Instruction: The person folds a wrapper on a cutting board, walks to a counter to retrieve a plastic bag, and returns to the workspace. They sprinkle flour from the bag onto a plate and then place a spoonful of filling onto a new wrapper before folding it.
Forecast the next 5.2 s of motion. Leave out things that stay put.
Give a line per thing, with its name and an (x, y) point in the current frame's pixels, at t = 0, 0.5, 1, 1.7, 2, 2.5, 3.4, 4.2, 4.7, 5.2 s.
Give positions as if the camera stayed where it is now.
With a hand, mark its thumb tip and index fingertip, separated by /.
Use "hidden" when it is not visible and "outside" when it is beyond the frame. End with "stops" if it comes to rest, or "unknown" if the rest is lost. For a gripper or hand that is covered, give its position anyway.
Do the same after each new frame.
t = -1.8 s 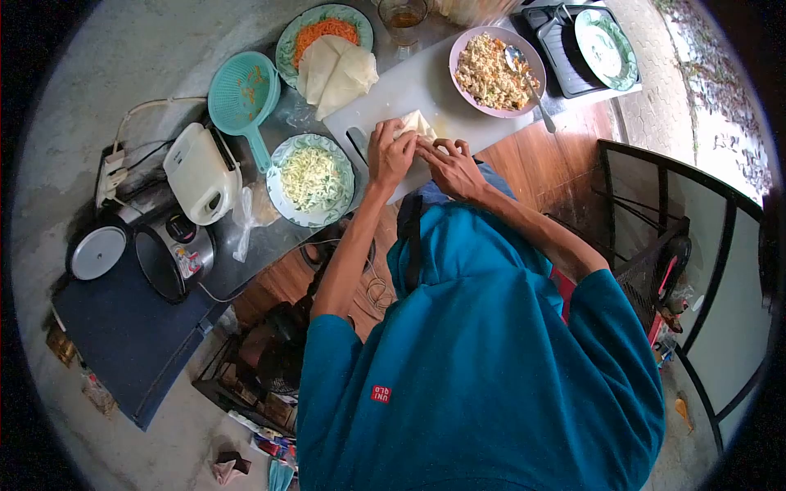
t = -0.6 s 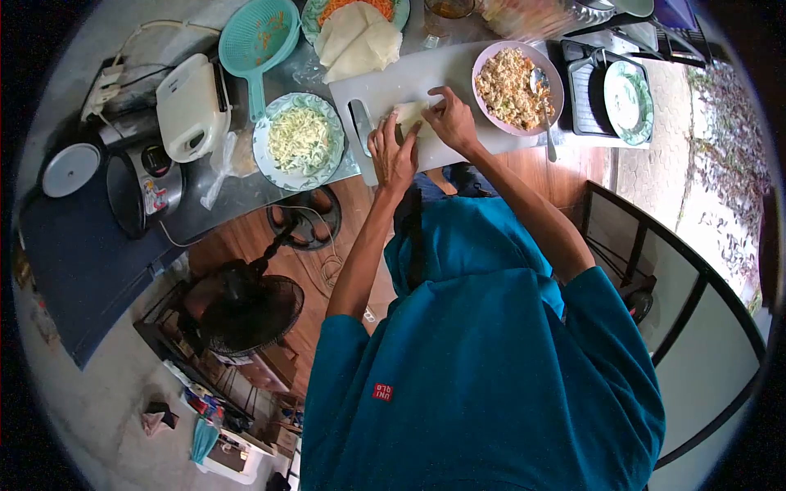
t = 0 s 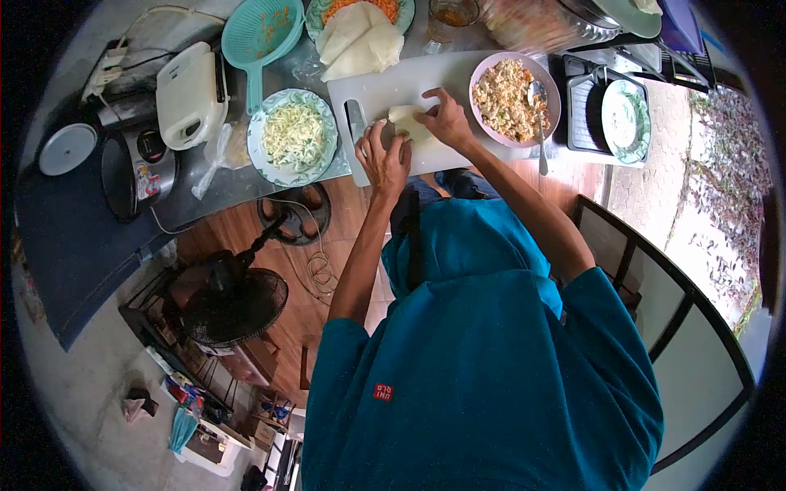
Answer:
folded filled wrapper parcel: (409, 122) (410, 123) (409, 124) (408, 121) (410, 124) (411, 123) (416, 124) (415, 134) (410, 154) (480, 119)
left hand: (410, 145)/(403, 137) (409, 145)/(401, 136) (415, 151)/(411, 123) (413, 158)/(405, 128) (395, 139)/(387, 117) (405, 127)/(392, 104) (416, 122)/(408, 96) (418, 137)/(412, 121) (415, 154)/(415, 139) (489, 124)/(487, 104)
right hand: (417, 117)/(427, 98) (420, 121)/(427, 92) (426, 132)/(423, 98) (427, 156)/(411, 126) (437, 167)/(422, 136) (430, 168)/(415, 135) (446, 161)/(444, 143) (458, 161)/(455, 142) (454, 161)/(459, 138) (504, 132)/(517, 78)

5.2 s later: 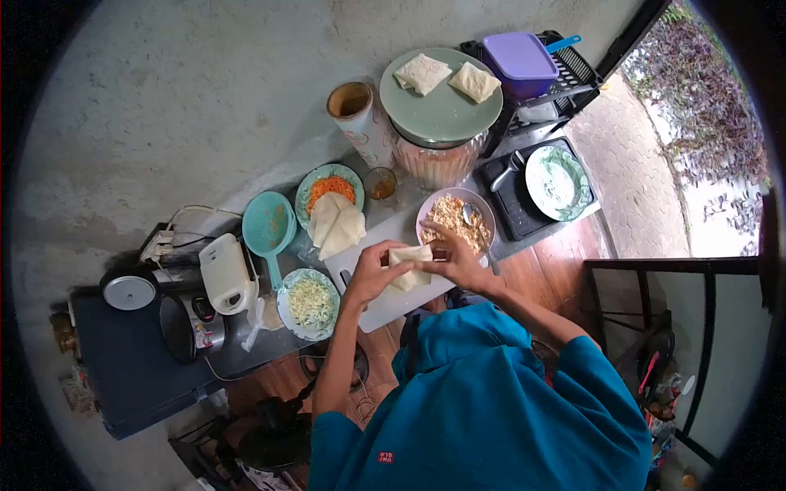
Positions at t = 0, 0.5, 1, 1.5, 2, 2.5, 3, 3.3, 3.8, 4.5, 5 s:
folded filled wrapper parcel: (410, 263) (442, 98) (441, 108) stops
left hand: (411, 266)/(409, 251) (431, 111)/(425, 97) (429, 132)/(429, 111) (431, 123)/(426, 97) (447, 125)/(442, 99) (470, 144)/(466, 119) (357, 283)/(352, 281) (318, 249)/(311, 243) (322, 239)/(312, 230) (319, 234)/(309, 223) (319, 230)/(314, 224)
right hand: (420, 268)/(422, 223) (463, 102)/(448, 48) (475, 120)/(442, 86) (466, 120)/(442, 78) (463, 122)/(447, 79) (513, 187)/(518, 164) (408, 273)/(404, 259) (364, 248)/(370, 228) (352, 233)/(378, 216) (348, 233)/(377, 215) (344, 229)/(361, 210)

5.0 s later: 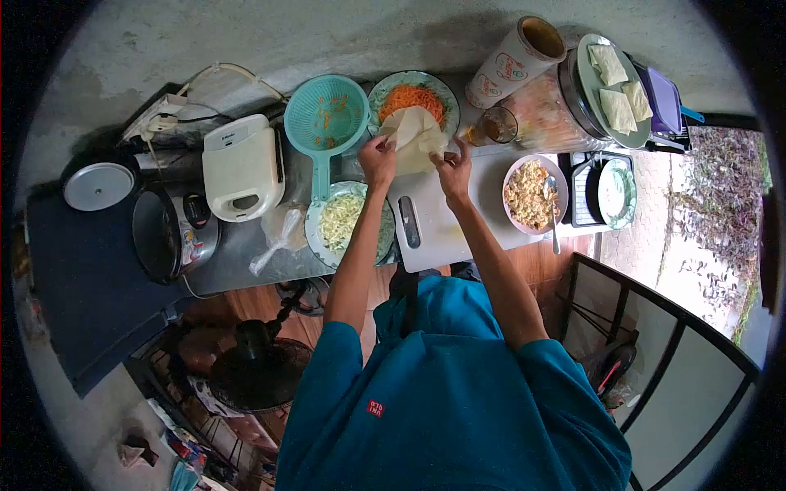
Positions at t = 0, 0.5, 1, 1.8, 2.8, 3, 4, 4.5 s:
thin round wrapper sheet: (415, 140) (413, 141) (411, 137) (417, 126) (394, 203) (436, 208) (584, 263) (583, 262)
left hand: (394, 143)/(387, 133) (391, 139)/(384, 129) (397, 129)/(392, 123) (413, 130)/(407, 121) (364, 193)/(372, 179) (413, 217)/(416, 205) (572, 266)/(560, 255) (561, 256)/(561, 254)
right hand: (431, 154)/(451, 138) (436, 144)/(456, 131) (446, 142)/(463, 135) (453, 139)/(461, 138) (422, 175)/(405, 155) (462, 205)/(461, 167) (599, 259)/(604, 206) (594, 268)/(598, 219)

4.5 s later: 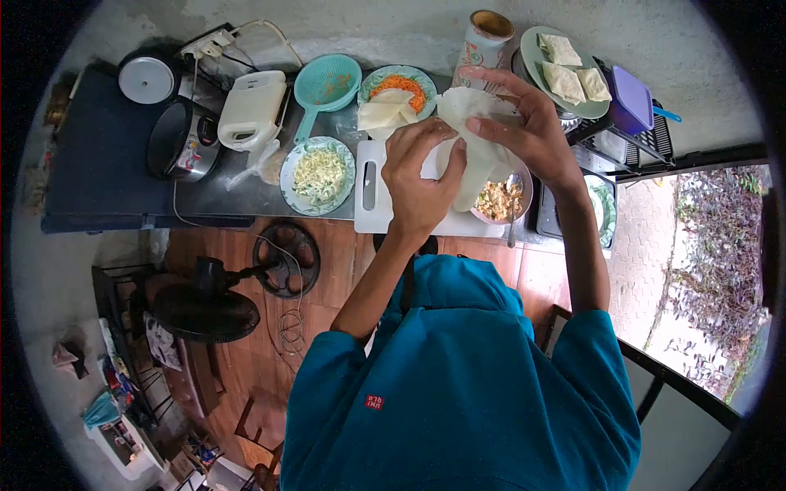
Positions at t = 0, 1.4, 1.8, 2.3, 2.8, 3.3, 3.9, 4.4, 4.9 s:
thin round wrapper sheet: (474, 142) (465, 149) (462, 152) (415, 177) (399, 231) (415, 190) stops
left hand: (456, 146)/(450, 135) (434, 145)/(420, 128) (440, 154)/(437, 129) (402, 158)/(410, 153) (388, 211)/(395, 208) (396, 175)/(392, 175) (395, 191)/(388, 181) (391, 205)/(380, 194) (432, 215)/(430, 201)
right hand: (472, 126)/(464, 76) (466, 126)/(456, 75) (457, 127)/(447, 78) (449, 147)/(432, 122) (431, 220)/(428, 192) (431, 166)/(425, 149) (421, 224)/(428, 196) (424, 217)/(435, 186) (513, 229)/(515, 233)

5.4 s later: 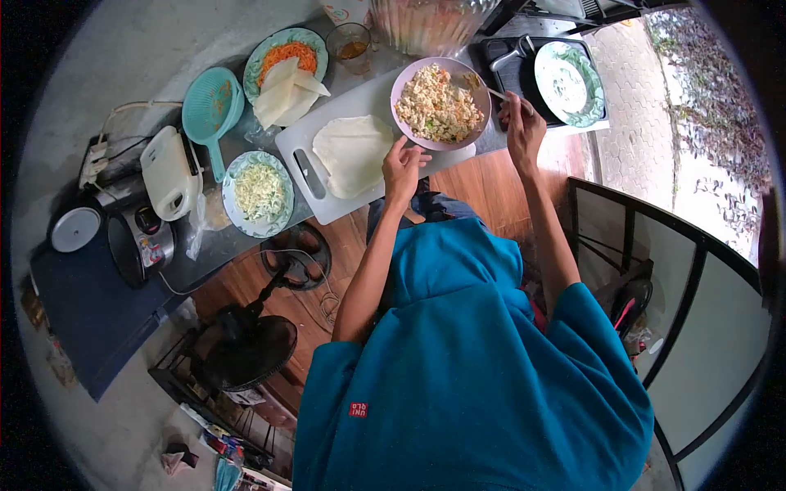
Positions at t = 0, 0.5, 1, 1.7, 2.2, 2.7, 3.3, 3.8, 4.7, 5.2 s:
metal spoon: (493, 92) (489, 105) (483, 101) (489, 120) (470, 124) (495, 122) (487, 113) (497, 106) (372, 150) (376, 151)
left hand: (418, 146)/(408, 135) (414, 138)/(415, 138) (416, 138)/(418, 137) (419, 142)/(419, 134) (420, 142)/(421, 136) (400, 160)/(396, 147) (344, 200)/(323, 191) (343, 191)/(321, 184) (338, 184)/(330, 184) (339, 176)/(321, 169)
right hand: (512, 97)/(504, 98) (511, 106)/(507, 113) (501, 92)/(497, 101) (508, 107)/(506, 118) (499, 120)/(486, 123) (529, 127)/(514, 125) (507, 110)/(495, 112) (534, 113)/(522, 112) (394, 164)/(389, 163) (405, 161)/(398, 164)

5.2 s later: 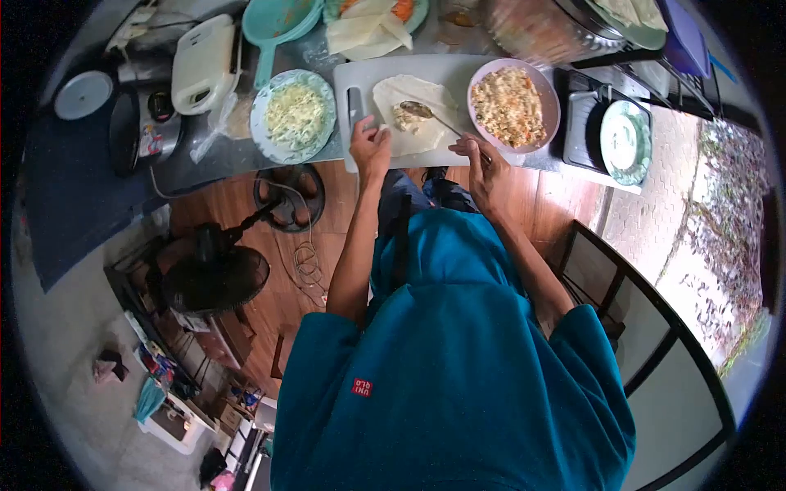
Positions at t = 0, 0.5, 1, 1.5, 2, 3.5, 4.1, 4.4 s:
metal spoon: (440, 122) (584, 133) (578, 123) (575, 124) (566, 132) (437, 116) (467, 97) (556, 123)
left hand: (389, 130)/(372, 117) (392, 129)/(372, 118) (393, 129)/(386, 126) (388, 131)/(385, 127) (385, 130)/(388, 132) (387, 129)/(388, 127) (395, 134)/(389, 116) (398, 135)/(397, 117)
right hand: (471, 143)/(460, 143) (609, 143)/(597, 143) (606, 137)/(593, 138) (596, 130)/(586, 133) (595, 144)/(579, 141) (453, 135)/(449, 127) (515, 121)/(498, 117) (587, 151)/(575, 141)

